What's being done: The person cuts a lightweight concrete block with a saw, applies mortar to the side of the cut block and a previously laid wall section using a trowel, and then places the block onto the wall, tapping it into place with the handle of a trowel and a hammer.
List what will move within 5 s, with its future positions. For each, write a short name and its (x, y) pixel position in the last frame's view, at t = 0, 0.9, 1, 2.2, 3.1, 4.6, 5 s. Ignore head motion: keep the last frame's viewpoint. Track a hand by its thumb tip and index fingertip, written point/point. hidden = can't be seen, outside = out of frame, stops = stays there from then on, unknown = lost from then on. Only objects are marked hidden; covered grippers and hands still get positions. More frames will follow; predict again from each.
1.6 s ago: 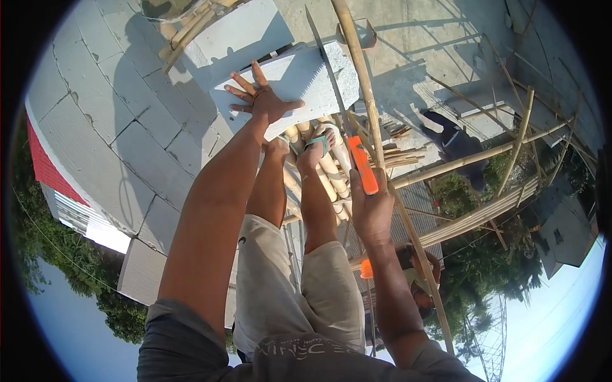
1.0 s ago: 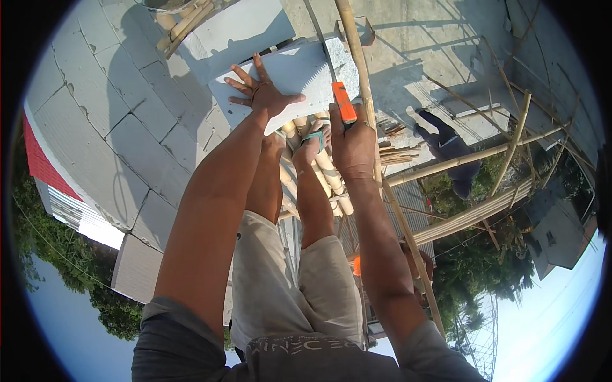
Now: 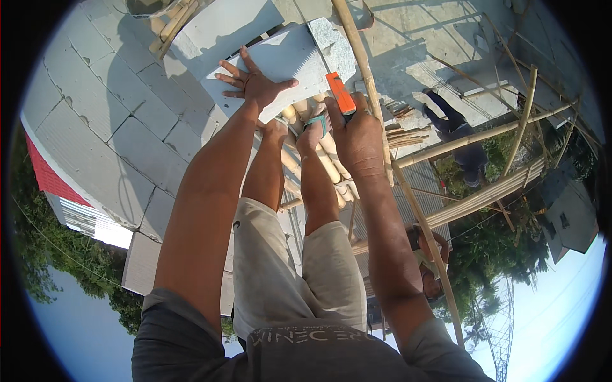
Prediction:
hand saw with orange handle: (331, 74) (328, 58) (328, 65) (347, 133) (334, 69) (331, 85) (351, 151)
left hand: (295, 78)/(237, 47) (302, 82)/(247, 48) (300, 82)/(245, 49) (295, 85)/(240, 52) (302, 81)/(250, 46) (298, 81)/(243, 48) (295, 83)/(239, 47)
right hand: (332, 113)/(348, 116) (335, 97)/(351, 102) (332, 90)/(348, 95) (356, 189)/(369, 187) (332, 83)/(350, 89) (326, 104)/(344, 107) (352, 198)/(365, 199)

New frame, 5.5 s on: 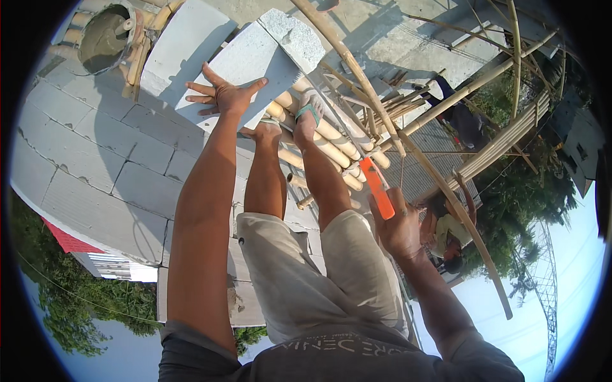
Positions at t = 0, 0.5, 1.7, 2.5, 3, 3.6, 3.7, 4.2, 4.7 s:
hand saw with orange handle: (354, 145) (354, 153) (337, 124) (327, 95) (365, 141) (357, 124) (357, 127) (192, 77) (190, 59)
pale lightweight concrete block: (239, 76) (236, 77) (237, 78) (243, 76) (246, 77) (244, 88) (242, 93) (228, 164) (230, 206)
left hand: (266, 81)/(199, 66) (260, 80)/(191, 67) (261, 82)/(194, 69) (262, 79)/(196, 67) (252, 79)/(193, 67) (228, 101)/(204, 78) (242, 114)/(211, 92) (251, 173)/(222, 169) (255, 215)/(230, 220)
right hand: (367, 194)/(379, 191) (369, 213)/(380, 208) (352, 174)/(363, 173) (326, 128)/(342, 124) (371, 178)/(381, 181) (386, 168)/(381, 164) (385, 162)/(378, 157) (273, 104)/(287, 77) (256, 108)/(259, 87)

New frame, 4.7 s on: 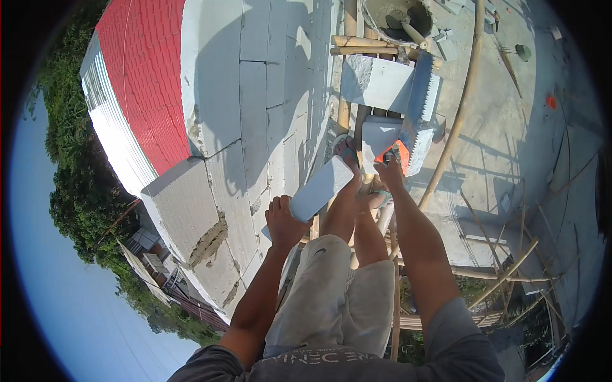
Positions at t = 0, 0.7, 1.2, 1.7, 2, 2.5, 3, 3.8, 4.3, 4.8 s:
pale lightweight concrete block: (314, 196) (330, 144) (389, 89) (388, 96) stops
mortar bucket: (397, 17) (397, 17) (397, 17) (397, 17) (397, 17) (390, 22) (334, 38) (267, 119) (274, 183) (297, 211)
trowel with wooden handle: (406, 26) (406, 26) (406, 26) (406, 26) (406, 26) (402, 31) (383, 61) (317, 135) (224, 102) (195, 89)
left hand: (308, 217)/(290, 200) (325, 170)/(305, 152) (385, 112)/(363, 91) (400, 98)/(375, 60) (393, 30)/(388, 39) (367, 9)/(366, 2) (291, 37)/(290, 28) (247, 149)/(236, 152) (272, 216)/(266, 221) (291, 240)/(285, 244)
right hand: (375, 164)/(387, 155) (401, 110)/(402, 110) (418, 145)/(416, 144) (433, 69)/(438, 70) (423, 42)/(432, 40) (419, 44)/(428, 38) (390, 78)/(399, 66) (359, 175)/(358, 154) (257, 135)/(260, 129) (204, 92)/(204, 104)

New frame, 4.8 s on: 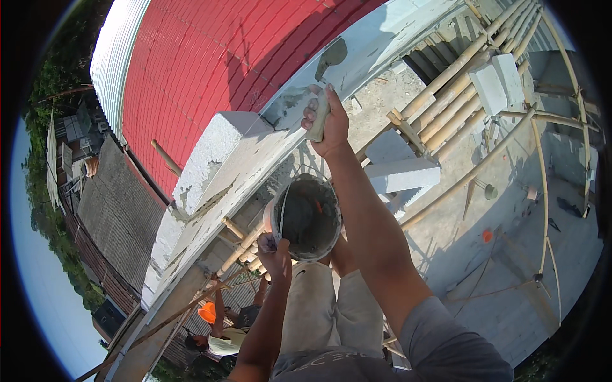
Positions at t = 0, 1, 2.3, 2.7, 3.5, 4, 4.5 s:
mortar bucket: (306, 219) (306, 215) (309, 215) (308, 211) (337, 182) (306, 184) (297, 218)
trowel with wooden handle: (325, 72) (285, 113) (349, 44) (393, 105) (340, 208) (330, 163) (268, 144)
left hand: (285, 238)/(277, 239) (286, 237)/(281, 235) (293, 237)/(286, 238) (293, 231)/(286, 231) (303, 193)/(297, 188) (283, 204)/(275, 206) (278, 234)/(271, 235)
right hand: (332, 83)/(312, 85) (294, 140)/(305, 135) (369, 54)/(372, 43) (385, 150)/(392, 136) (368, 217)/(368, 211) (349, 194)/(352, 189) (291, 191)/(303, 174)

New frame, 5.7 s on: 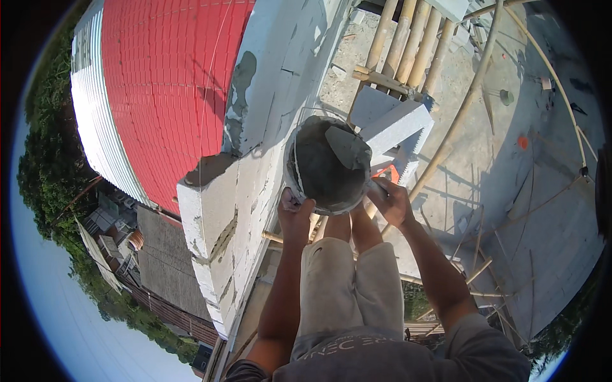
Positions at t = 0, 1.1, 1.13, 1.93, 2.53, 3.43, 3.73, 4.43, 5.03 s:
pale lightweight concrete block: (394, 129) (394, 129) (394, 129) (394, 129) (394, 129) (394, 129) (395, 126) (390, 134) (353, 165)
mortar bucket: (327, 164) (296, 167) (296, 168) (302, 157) (385, 45) (389, 66) stops
trowel with wooden handle: (356, 158) (289, 105) (280, 98) (302, 110) (406, 55) (406, 55) (404, 71) (386, 64) (433, 120)
left hand: (312, 197)/(306, 192) (295, 199)/(288, 196) (295, 202)/(287, 199) (295, 195)/(287, 189) (372, 53)/(363, 48) (395, 93)/(376, 85) (388, 146)/(388, 112) (383, 155)/(376, 121) (327, 155)/(327, 150)
right hand: (367, 189)/(371, 177) (311, 152)/(309, 142) (300, 141)/(297, 135) (323, 153)/(326, 138) (401, 200)/(403, 196) (421, 101)/(432, 99) (403, 76)/(412, 70) (392, 67)/(396, 75) (431, 170)/(435, 152)

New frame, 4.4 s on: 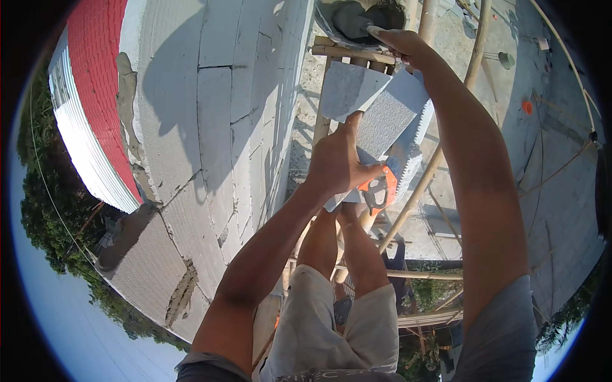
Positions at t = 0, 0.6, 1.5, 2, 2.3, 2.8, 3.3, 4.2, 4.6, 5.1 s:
pale lightweight concrete block: (381, 129) (327, 188) (315, 207) (328, 264) (318, 256) (314, 264) (342, 284) (313, 291) (347, 318) (305, 272)
trowel with wooden handle: (361, 25) (455, 103) (468, 183) (400, 244) (460, 218) (420, 283) (433, 226) (462, 236) (397, 191) (382, 20)
left hand: (373, 163)/(356, 111) (283, 178)/(290, 165) (307, 252)/(254, 190) (290, 312)/(263, 254) (275, 318)/(236, 267) (271, 317)/(241, 265) (283, 332)/(271, 294) (268, 335)/(235, 299) (286, 343)/(294, 324) (292, 323)/(251, 284)
right hand: (372, 29)/(380, 39) (451, 186)/(455, 154) (462, 253)/(459, 218) (402, 282)/(419, 267) (414, 265)/(440, 253) (405, 299)/(430, 287) (410, 270)/(432, 251) (487, 231)/(464, 238) (424, 179)/(416, 184) (384, 29)/(380, 40)

